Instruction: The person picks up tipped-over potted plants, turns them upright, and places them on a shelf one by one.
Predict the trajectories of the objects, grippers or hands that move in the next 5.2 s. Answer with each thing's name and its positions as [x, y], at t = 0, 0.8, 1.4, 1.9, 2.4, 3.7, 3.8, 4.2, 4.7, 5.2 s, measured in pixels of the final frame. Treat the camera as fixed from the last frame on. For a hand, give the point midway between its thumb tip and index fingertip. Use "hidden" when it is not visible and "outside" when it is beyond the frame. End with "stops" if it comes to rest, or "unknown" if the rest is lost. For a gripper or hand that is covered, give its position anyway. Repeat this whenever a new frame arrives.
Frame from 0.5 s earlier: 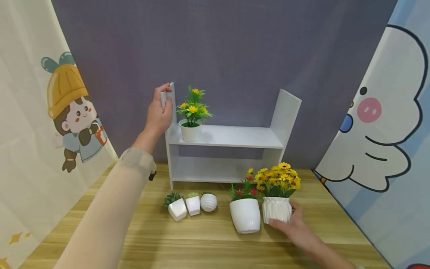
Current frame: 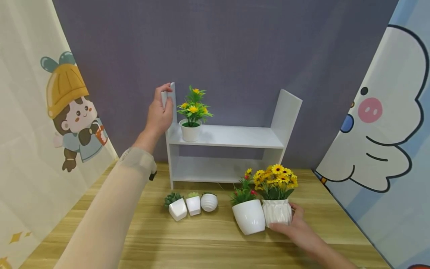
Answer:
right hand: [285, 214] [283, 213] [283, 213] [283, 213] [281, 212] [276, 209] [276, 209] [277, 211] [282, 211] [281, 210]

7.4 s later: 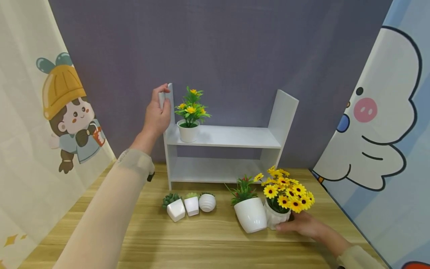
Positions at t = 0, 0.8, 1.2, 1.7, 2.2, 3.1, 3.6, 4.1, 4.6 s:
yellow daisies in ribbed white pot: [280, 208] [281, 206] [285, 201] [282, 193] [273, 184] [251, 144] [241, 131] [235, 127] [232, 127]
right hand: [281, 213] [283, 211] [287, 206] [286, 198] [276, 188] [253, 149] [243, 136] [236, 131] [234, 132]

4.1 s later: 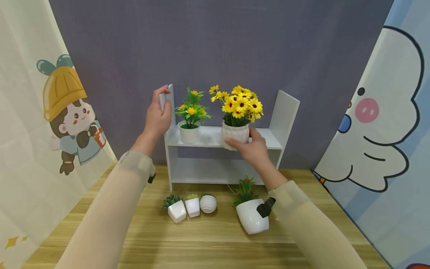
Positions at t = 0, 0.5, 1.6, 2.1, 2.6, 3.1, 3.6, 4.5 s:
yellow daisies in ribbed white pot: [236, 128] [233, 128] [227, 123] stops
right hand: [237, 132] [235, 133] [230, 131] [228, 131] [229, 132] [237, 139] [253, 161] [275, 210]

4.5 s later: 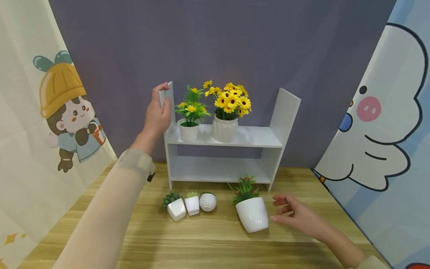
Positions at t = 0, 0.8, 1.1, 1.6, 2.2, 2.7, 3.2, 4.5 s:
right hand: [275, 209] [266, 212] [262, 211] stops

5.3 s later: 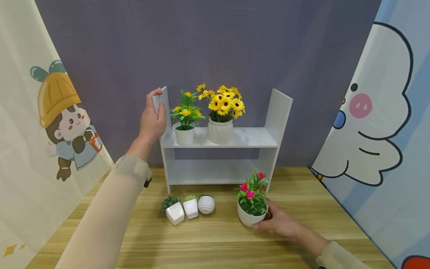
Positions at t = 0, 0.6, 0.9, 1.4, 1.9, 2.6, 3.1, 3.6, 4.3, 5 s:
pink flowers in smooth white pot: [253, 209] [252, 209] [254, 203] [260, 187] [266, 170] [269, 147] [267, 140] [265, 135] [262, 131] [260, 128]
right hand: [258, 212] [258, 212] [259, 207] [265, 192] [271, 175] [274, 150] [273, 143] [271, 138] [267, 134] [262, 133]

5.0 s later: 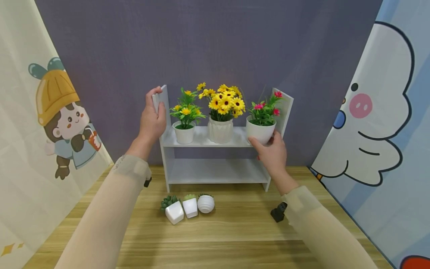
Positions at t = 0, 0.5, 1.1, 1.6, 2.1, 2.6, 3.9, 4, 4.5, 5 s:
right hand: [263, 133] [262, 132] [261, 131] [266, 134] [268, 155] [261, 172] [233, 206] [231, 207] [219, 212] [212, 206]

